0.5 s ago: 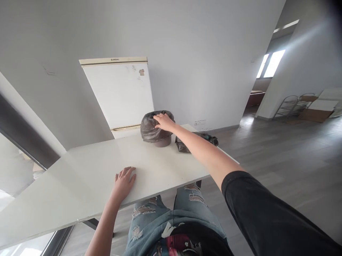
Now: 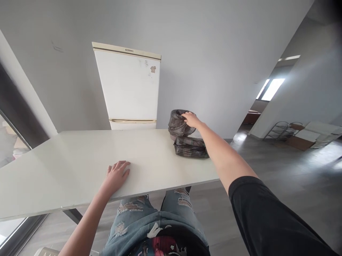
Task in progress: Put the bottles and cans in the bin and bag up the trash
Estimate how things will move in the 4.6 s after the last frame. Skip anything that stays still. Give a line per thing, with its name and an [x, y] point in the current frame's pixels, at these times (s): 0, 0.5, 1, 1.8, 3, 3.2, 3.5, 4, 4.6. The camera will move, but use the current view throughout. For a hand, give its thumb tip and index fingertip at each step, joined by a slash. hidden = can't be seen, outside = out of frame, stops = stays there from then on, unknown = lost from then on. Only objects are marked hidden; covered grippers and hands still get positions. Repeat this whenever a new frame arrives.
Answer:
loose black plastic bag: [190, 148] [190, 148] [177, 149] [154, 148] [155, 146] [156, 146] [157, 147] [160, 149] [157, 149]
left hand: [127, 169]/[130, 164] [127, 168]/[130, 164] [135, 165]/[137, 162] [143, 144]/[143, 145] [151, 149]/[149, 150] [149, 148]/[149, 151] [154, 156]/[153, 152] [147, 147]/[142, 148] [135, 141]/[131, 143]
right hand: [185, 120]/[180, 116] [206, 129]/[204, 126] [187, 155]/[188, 155] [163, 147]/[165, 152] [157, 156]/[158, 153] [160, 153]/[159, 154] [161, 151]/[161, 152] [166, 148]/[170, 147] [180, 147]/[183, 142]

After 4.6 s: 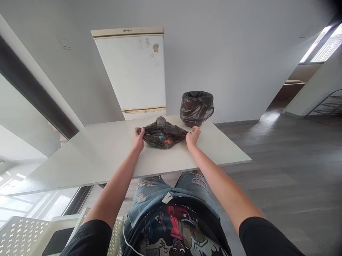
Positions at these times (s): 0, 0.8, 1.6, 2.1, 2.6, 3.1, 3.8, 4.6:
loose black plastic bag: [162, 134] [161, 134] [160, 133] [160, 133] [164, 133] [163, 133] [160, 135] [153, 136]
clear water bottle with teal cap: hidden hidden hidden hidden hidden [151, 142] [153, 139] [106, 130]
left hand: [143, 129]/[141, 130] [146, 132]/[146, 130] [133, 129]/[136, 132] [129, 129]/[136, 135] [155, 140]/[155, 137] [150, 133]/[150, 128] [149, 140]/[156, 137] [101, 119]/[99, 117]
right hand: [190, 131]/[193, 127] [173, 134]/[171, 131] [174, 134]/[176, 138] [178, 130]/[179, 134] [181, 127]/[182, 131] [180, 130]/[183, 123] [172, 138]/[169, 136] [168, 141]/[167, 138]

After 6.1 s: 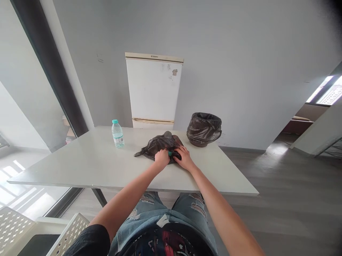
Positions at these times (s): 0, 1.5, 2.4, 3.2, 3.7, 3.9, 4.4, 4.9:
loose black plastic bag: [161, 146] [162, 148] [163, 149] [172, 144] [169, 146] [167, 146] [170, 147] [171, 154]
clear water bottle with teal cap: hidden [100, 149] [107, 145] stops
orange soda can: hidden hidden hidden hidden hidden [181, 151] [176, 157] [141, 142]
right hand: [175, 157]/[173, 152] [175, 156]/[174, 153] [177, 152]/[175, 150] [193, 152]/[192, 145] [189, 146]/[186, 150] [190, 147]/[186, 149] [184, 154]/[184, 151] [186, 155]/[187, 152]

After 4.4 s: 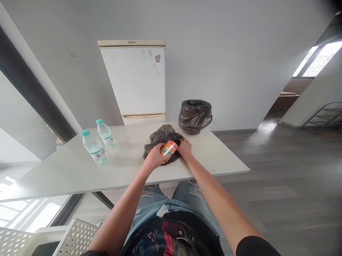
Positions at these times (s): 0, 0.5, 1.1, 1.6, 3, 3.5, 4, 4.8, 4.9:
loose black plastic bag: [162, 140] [164, 146] [163, 147] [166, 150] [164, 150] [165, 143] [164, 153] stops
orange soda can: [168, 149] [130, 139] [131, 137] stops
orange soda can: hidden hidden hidden hidden hidden [173, 141] [174, 140] [175, 139] [179, 136]
left hand: [169, 154]/[167, 145] [133, 140]/[125, 135] [136, 132]/[126, 125] [173, 141]/[171, 131] [163, 137]/[164, 139] [150, 135]/[148, 134] [175, 145]/[178, 141] [169, 147]/[171, 136] [172, 147]/[173, 136]
right hand: [177, 144]/[178, 141] [180, 145]/[180, 142] [183, 142]/[183, 138] [185, 141]/[183, 136] [170, 145]/[173, 137] [190, 138]/[186, 138] [180, 142]/[177, 142] [175, 140]/[178, 135] [178, 137]/[185, 130]

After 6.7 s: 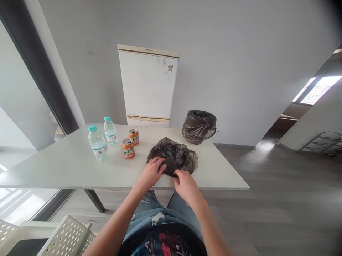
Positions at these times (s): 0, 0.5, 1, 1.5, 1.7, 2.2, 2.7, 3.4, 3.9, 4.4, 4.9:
loose black plastic bag: [173, 156] [165, 175] [167, 165] [170, 162] [166, 159] [171, 156] [166, 155] [162, 158] [158, 158] [166, 157] [163, 161]
left hand: [161, 164]/[164, 162] [145, 167]/[156, 164] [152, 165]/[153, 167] [160, 164]/[164, 160] [147, 159]/[153, 156] [163, 162]/[165, 155] [154, 163]/[156, 157] [188, 163]/[186, 150] [181, 163]/[179, 152] [147, 160]/[144, 152] [178, 166]/[177, 154]
right hand: [176, 179]/[173, 177] [172, 151]/[172, 148] [182, 142]/[182, 140] [185, 154]/[185, 152] [189, 151]/[188, 150] [196, 154]/[196, 144] [195, 156]/[190, 155] [192, 153]/[188, 148] [188, 160]/[184, 153] [195, 159]/[192, 153] [197, 163]/[191, 156]

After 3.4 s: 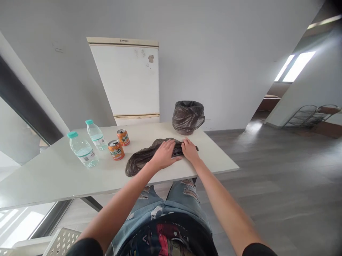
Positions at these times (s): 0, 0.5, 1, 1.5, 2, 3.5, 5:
loose black plastic bag: [152, 155] [150, 155] [158, 153] [155, 157] [154, 160] [162, 165] [161, 156]
left hand: [179, 155]/[176, 143] [174, 156]/[171, 146] [140, 159]/[135, 151] [170, 160]/[168, 148] [171, 163]/[168, 154] [151, 173]/[158, 166] [157, 156]/[157, 149]
right hand: [183, 145]/[179, 140] [180, 152]/[176, 146] [187, 151]/[184, 145] [189, 154]/[184, 148] [193, 159]/[186, 153] [167, 174]/[159, 175] [168, 155]/[166, 154]

